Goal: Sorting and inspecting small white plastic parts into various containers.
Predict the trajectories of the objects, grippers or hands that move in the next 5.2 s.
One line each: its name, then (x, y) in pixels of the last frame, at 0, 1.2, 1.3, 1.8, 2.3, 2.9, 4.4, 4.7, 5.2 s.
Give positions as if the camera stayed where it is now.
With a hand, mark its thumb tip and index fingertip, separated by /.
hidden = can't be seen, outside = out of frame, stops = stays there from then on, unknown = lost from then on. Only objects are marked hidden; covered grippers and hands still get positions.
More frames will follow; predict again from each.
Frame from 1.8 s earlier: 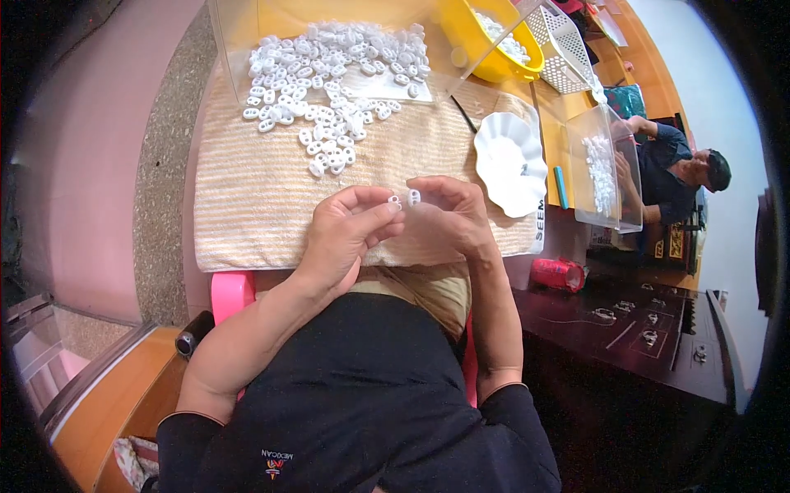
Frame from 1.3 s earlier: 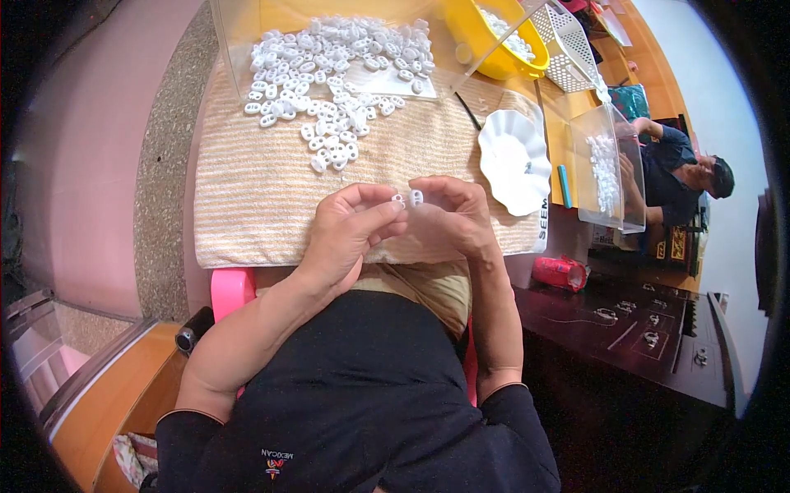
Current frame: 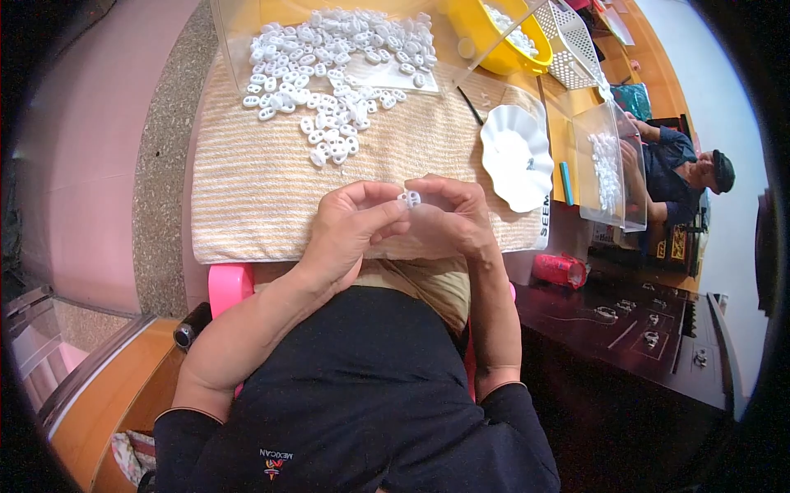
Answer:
white oval plastic cord-lock housing: (413, 198) (422, 203) (422, 205) (425, 212) (425, 222) hidden hidden hidden hidden
small white plastic cord-lock insert: (404, 198) (414, 204) (416, 206) (420, 213) (422, 222) hidden hidden hidden hidden
left hand: (398, 205)/(398, 197) (401, 203)/(406, 197) (402, 205)/(406, 198) (411, 210)/(406, 211) (414, 219)/(410, 222) (415, 214)/(415, 209) (417, 213)/(418, 210) (417, 213)/(418, 210) (412, 208)/(413, 205)
right hand: (414, 210)/(407, 187) (420, 211)/(412, 190) (422, 213)/(413, 191) (422, 224)/(414, 201) (421, 236)/(415, 215) (491, 167)/(493, 155) (403, 120)/(404, 106) (395, 106)/(394, 101) (391, 104)/(395, 100)

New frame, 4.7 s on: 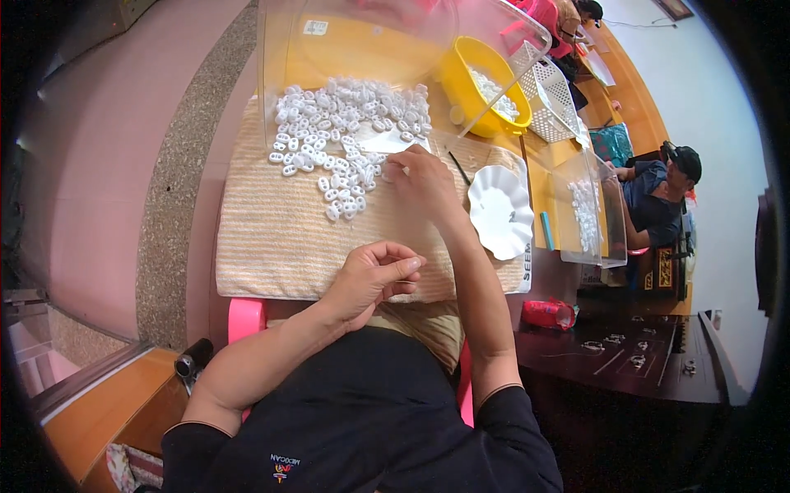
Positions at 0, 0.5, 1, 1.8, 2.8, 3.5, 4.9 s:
small white plastic cord-lock insert: hidden hidden (400, 243) (412, 256) stops
left hand: (413, 261)/(414, 259) (409, 258)/(410, 255) (391, 239)/(394, 236) (406, 258)/(410, 248) (404, 259)/(405, 251) stops
right hand: (395, 170)/(394, 165) (391, 167)/(395, 163) (404, 245)/(404, 247) (473, 217)/(474, 213) (490, 216)/(486, 208) (417, 251)/(418, 247) (418, 262)/(414, 259)

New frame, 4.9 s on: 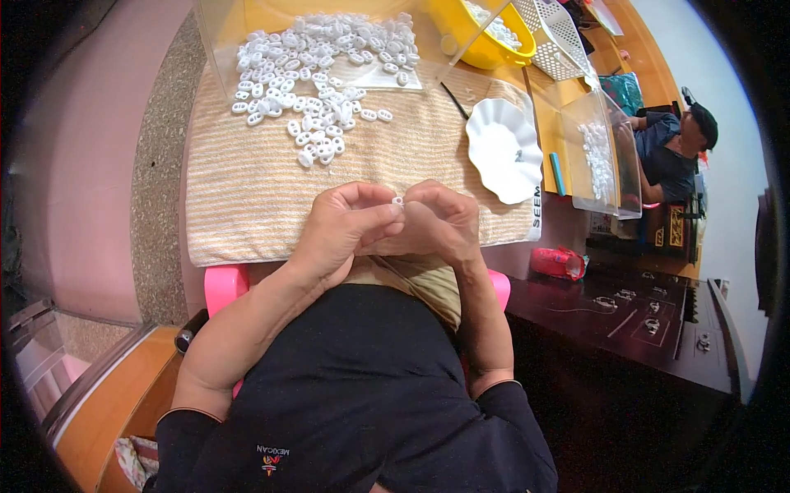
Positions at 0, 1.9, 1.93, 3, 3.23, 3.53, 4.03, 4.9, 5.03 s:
white oval plastic cord-lock housing: (385, 116) (385, 116) (385, 116) (397, 140) (402, 154) (397, 167) (390, 174) stops
small white plastic cord-lock insert: (397, 202) (389, 190) (388, 190) (381, 188) (378, 186) stops
left hand: (394, 206)/(392, 198) (386, 198)/(389, 188) (385, 197)/(388, 187) (379, 194)/(378, 185) (375, 192)/(376, 184) stops
right hand: (411, 208)/(406, 205) (415, 168)/(409, 171) (416, 161)/(411, 164) (403, 147)/(400, 135) (412, 164)/(405, 148) (404, 182)/(396, 161) (397, 189)/(387, 169) stops

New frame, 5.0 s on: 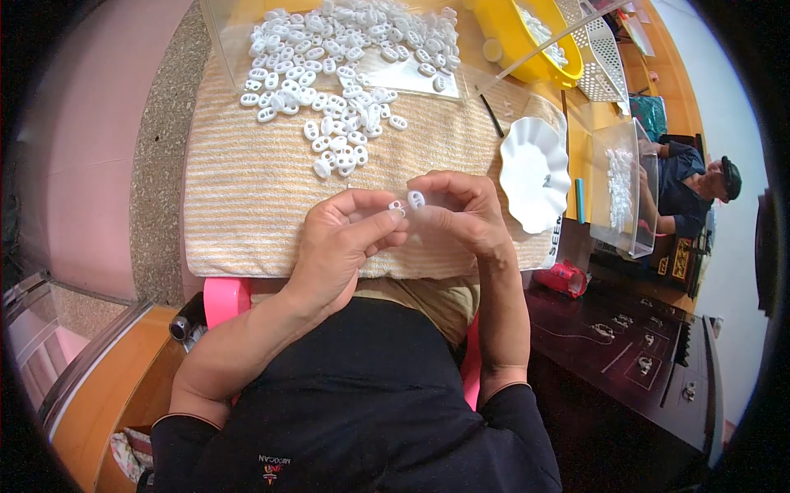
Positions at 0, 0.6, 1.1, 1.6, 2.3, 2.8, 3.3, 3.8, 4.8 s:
white oval plastic cord-lock housing: (416, 200) (411, 205) (413, 207) (418, 211) (423, 231) (436, 246) hidden hidden hidden
small white plastic cord-lock insert: (396, 208) (399, 208) (402, 210) (409, 211) (416, 228) (429, 241) hidden hidden hidden
white oval plastic cord-lock housing: (397, 122) (397, 122) (397, 122) (397, 122) (397, 122) (397, 122) (397, 122) (397, 122) (417, 118)
left hand: (395, 212)/(396, 202) (396, 214)/(398, 205) (403, 216)/(400, 208) (404, 217)/(400, 207) (416, 237)/(403, 235) (421, 245)/(413, 242) (415, 227)/(414, 223) stops
right hand: (420, 213)/(411, 185) (416, 219)/(405, 192) (419, 220)/(406, 195) (422, 223)/(410, 196) (423, 250)/(415, 228) (426, 259)/(423, 238) (591, 112)/(588, 106) (521, 94)/(524, 87) (386, 159)/(385, 146)

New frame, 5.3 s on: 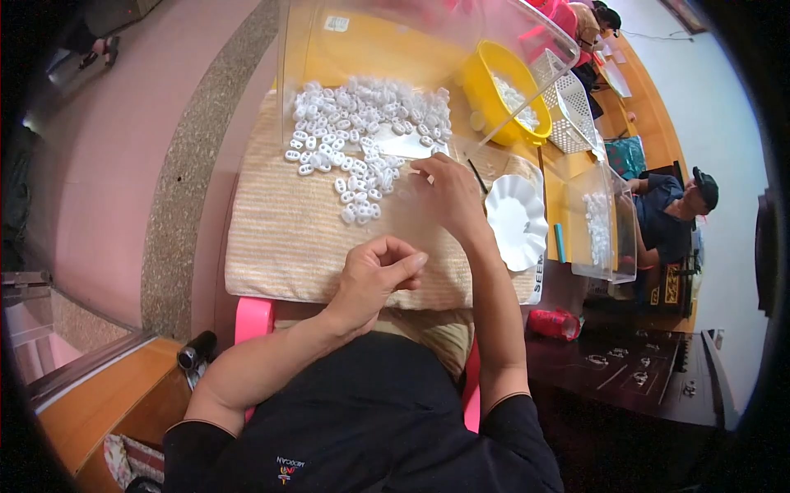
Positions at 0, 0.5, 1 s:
right hand: (419, 179)/(417, 167) (403, 164)/(402, 156) (388, 151)/(386, 142)

